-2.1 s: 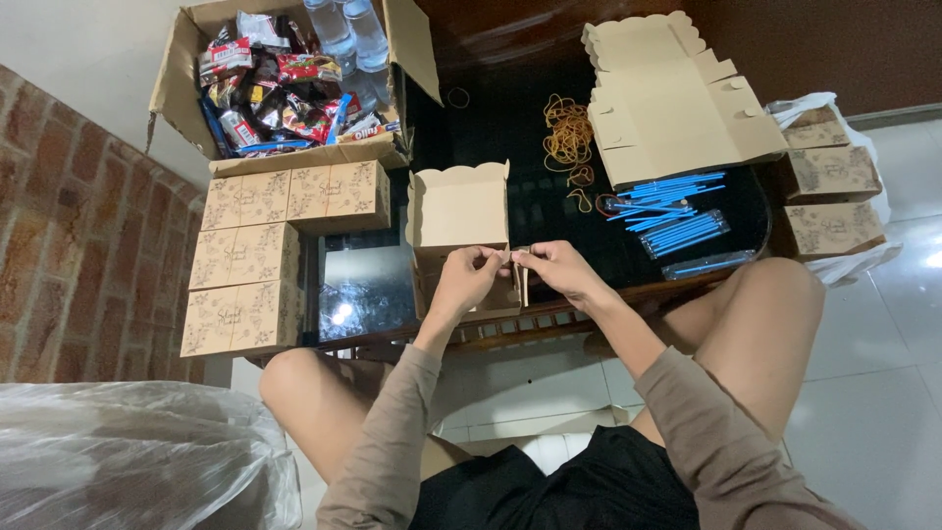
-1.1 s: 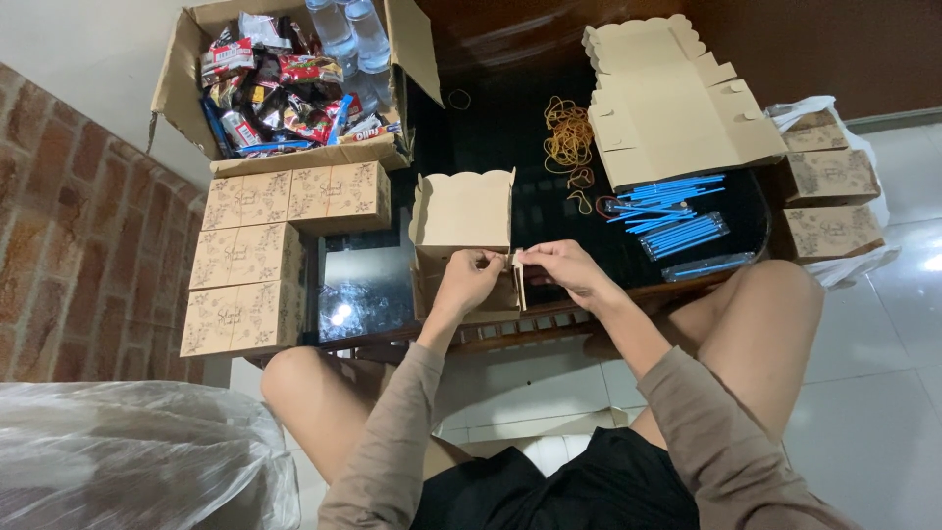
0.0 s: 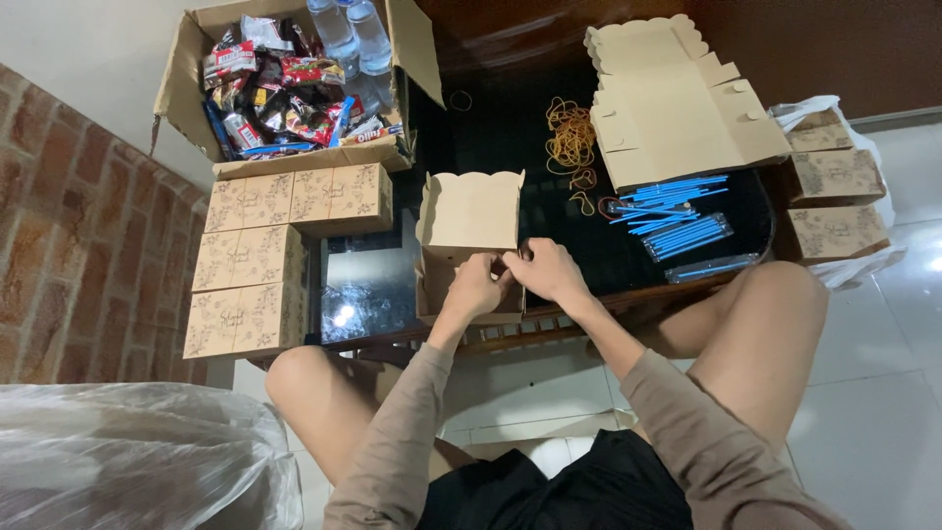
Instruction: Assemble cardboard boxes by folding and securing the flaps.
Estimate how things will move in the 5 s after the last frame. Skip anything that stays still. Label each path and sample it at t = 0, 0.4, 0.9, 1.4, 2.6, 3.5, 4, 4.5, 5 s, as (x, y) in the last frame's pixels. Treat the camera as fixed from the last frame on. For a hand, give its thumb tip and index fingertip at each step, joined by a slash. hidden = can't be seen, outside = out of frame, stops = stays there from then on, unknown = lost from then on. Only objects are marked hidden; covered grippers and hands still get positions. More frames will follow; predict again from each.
kraft cardboard box with scalloped lid: (469, 249) (472, 249) (524, 236) (528, 230) stops
left hand: (512, 270)/(509, 278) (508, 272)/(511, 265) (472, 243)/(461, 231) (493, 251)/(486, 240) (476, 263)/(465, 244) (479, 261)/(469, 243) (478, 258)/(470, 240) (478, 257)/(484, 257) (485, 255)/(491, 256)
right hand: (506, 261)/(523, 274) (519, 263)/(525, 274) (566, 232)/(578, 237) (539, 230)/(552, 234) (497, 249)/(495, 254) stops

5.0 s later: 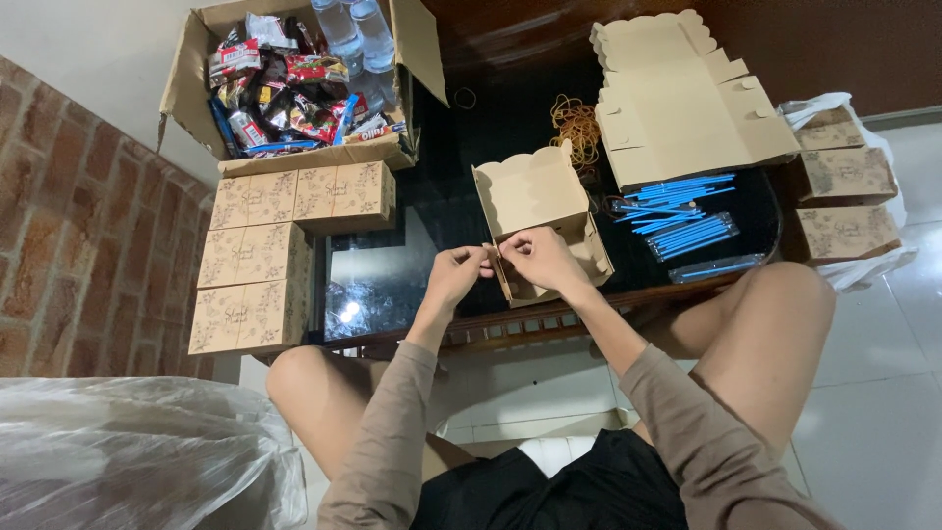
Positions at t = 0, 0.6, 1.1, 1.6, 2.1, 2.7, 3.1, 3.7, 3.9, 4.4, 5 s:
kraft cardboard box with scalloped lid: (540, 228) (540, 228) (540, 228) (535, 224) (524, 231) (510, 234) (519, 249) (523, 254) (525, 254) (532, 255) (532, 261)
left hand: (491, 254)/(497, 255) (493, 249)/(500, 252) (496, 249)/(501, 252) (496, 247)/(475, 217) (478, 227)/(468, 211) (462, 223)/(453, 213) (475, 237)/(470, 226) (470, 252)/(479, 238) (470, 253)/(480, 237) (479, 235)/(478, 228) (481, 251)/(493, 243)
right hand: (500, 253)/(497, 252) (499, 252)/(499, 251) (506, 263)/(498, 252) (553, 210)/(550, 200) (571, 205)/(573, 197) (558, 217)/(557, 207) (497, 216)/(509, 172) (493, 246)/(487, 236) (491, 242)/(491, 235) (495, 233)/(492, 227) (493, 235)/(495, 227)

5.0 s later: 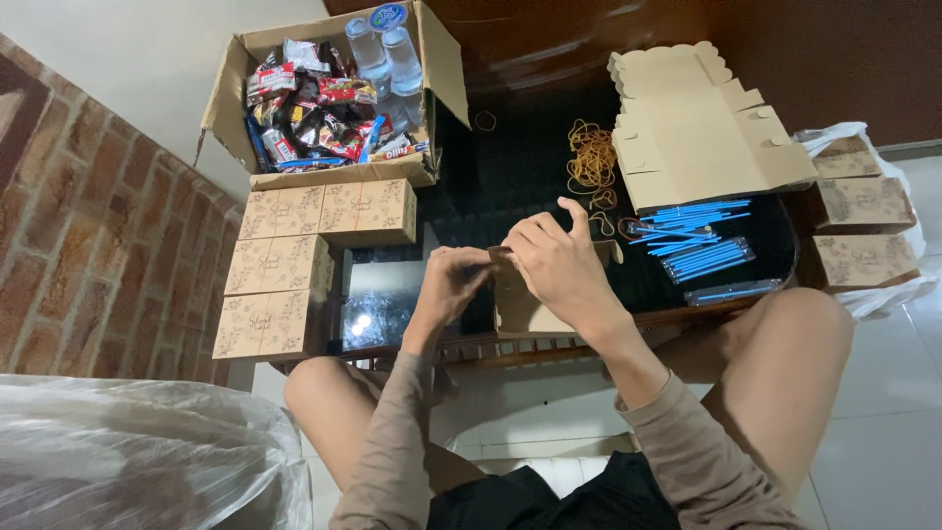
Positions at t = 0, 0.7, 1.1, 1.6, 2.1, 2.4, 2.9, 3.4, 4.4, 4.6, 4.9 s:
kraft cardboard box with scalloped lid: (548, 281) (548, 281) (543, 276) (537, 274) (510, 277) (485, 281) (485, 283) (486, 283) (492, 285) stops
left hand: (497, 270)/(509, 262) (494, 250)/(495, 242) (486, 243)/(487, 238) (478, 241)/(479, 233) (515, 251)/(487, 211) (507, 249)/(511, 232) (507, 247)/(515, 241) (505, 248)/(514, 239) (500, 239)/(492, 233) (500, 241)/(495, 234) (486, 235)/(489, 229)
right hand: (510, 254)/(512, 246) (504, 247)/(510, 216) (615, 218)/(592, 202) (590, 232)/(581, 216) (547, 235)/(552, 231) (525, 245)/(527, 242) (535, 257)/(527, 252) (530, 266)/(526, 263) (534, 245)/(530, 227) (517, 261)/(527, 227) (549, 233)/(538, 224)

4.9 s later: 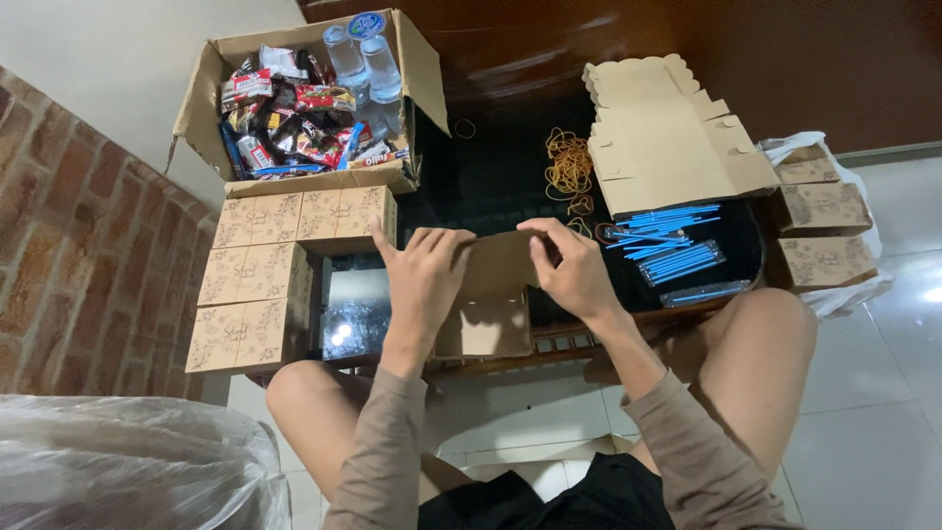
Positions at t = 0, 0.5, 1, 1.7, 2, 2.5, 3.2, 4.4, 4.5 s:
kraft cardboard box with scalloped lid: (480, 289) (495, 285) (493, 287) (472, 292) (478, 291) (507, 281) stops
left hand: (469, 243)/(471, 237) (428, 253)/(448, 244) (437, 247)/(450, 237) (500, 258)/(508, 253) (489, 255)/(495, 250) (449, 251)/(456, 237) (444, 236)/(446, 235) (468, 248)/(459, 225) (460, 249)/(461, 227)
right hand: (531, 240)/(519, 232) (555, 231)/(539, 230) (536, 239)/(536, 232) (519, 260)/(509, 258) (523, 257)/(515, 252) (556, 241)/(553, 212) (553, 222)/(563, 221) (546, 237)/(544, 217) (547, 235)/(544, 217)

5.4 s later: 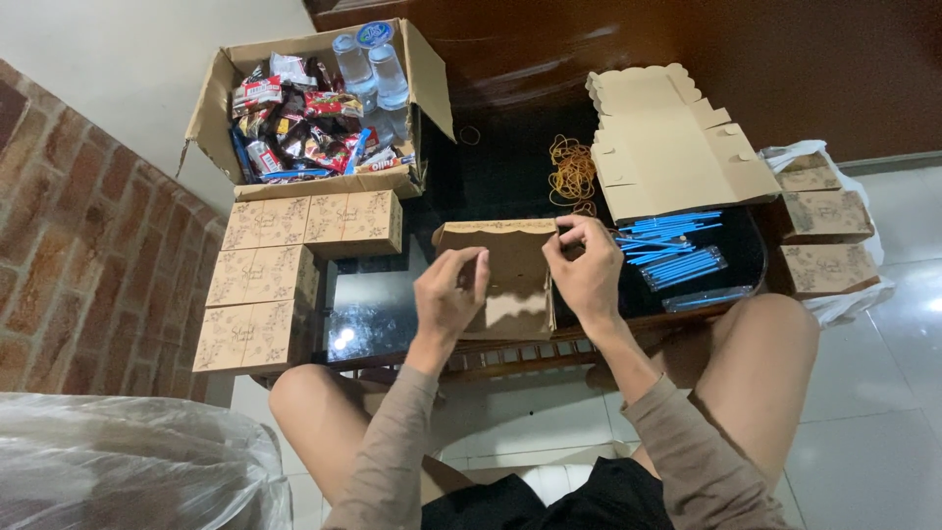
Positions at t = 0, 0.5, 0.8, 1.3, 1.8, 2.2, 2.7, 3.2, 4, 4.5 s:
kraft cardboard box with scalloped lid: (499, 275) (455, 284) (454, 284) (453, 284) (454, 284) (453, 284) (453, 284) (450, 286) (447, 279) (447, 277)
left hand: (490, 257)/(487, 256) (503, 262)/(499, 257) (499, 265)/(496, 259) (497, 259)/(496, 260) (496, 260)/(494, 262) (494, 260)/(499, 259) (495, 264)/(498, 258) (495, 266)/(496, 267) (494, 267)/(501, 273) (486, 268)/(493, 269)
right hand: (556, 236)/(564, 243) (504, 267)/(507, 260) (498, 272)/(508, 253) (512, 261)/(509, 256) (513, 259)/(510, 258) (512, 259)/(511, 257) (513, 264)/(505, 249) (514, 259)/(501, 245) (506, 262)/(497, 252) (495, 273)/(493, 255)

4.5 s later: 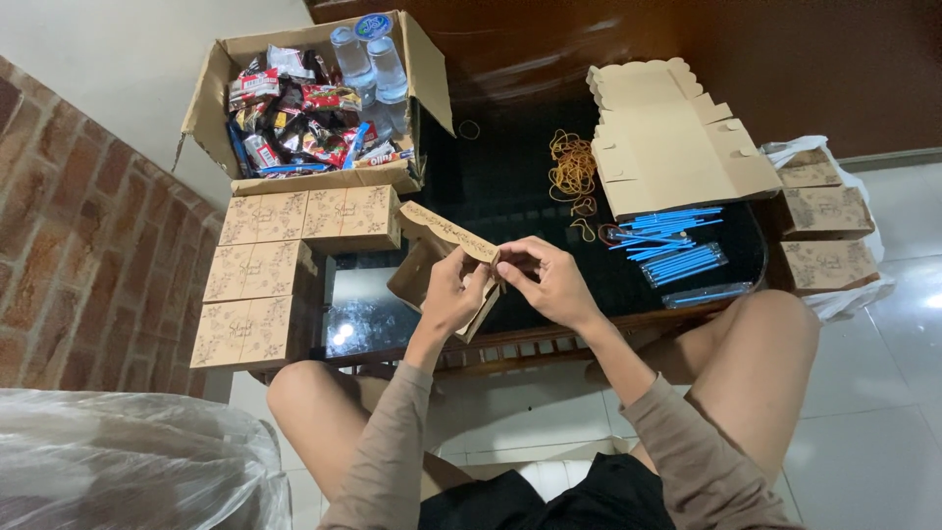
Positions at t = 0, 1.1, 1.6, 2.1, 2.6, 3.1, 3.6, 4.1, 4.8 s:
kraft cardboard box with scalloped lid: (447, 272) (501, 270) (526, 263) (544, 259) (552, 262) (553, 260) (553, 260) stops
left hand: (487, 263)/(493, 265) (435, 241)/(424, 234) (468, 248)/(460, 236) (488, 256)/(479, 238) (494, 254)/(495, 242) (503, 258)/(495, 241) (486, 251)/(491, 247) (490, 253)/(493, 246) (492, 259)/(495, 253)
right hand: (496, 268)/(493, 250) (560, 232)/(551, 217) (568, 227)/(578, 234) (504, 250)/(512, 243) (497, 253)/(496, 252) (504, 252)/(503, 258) stops

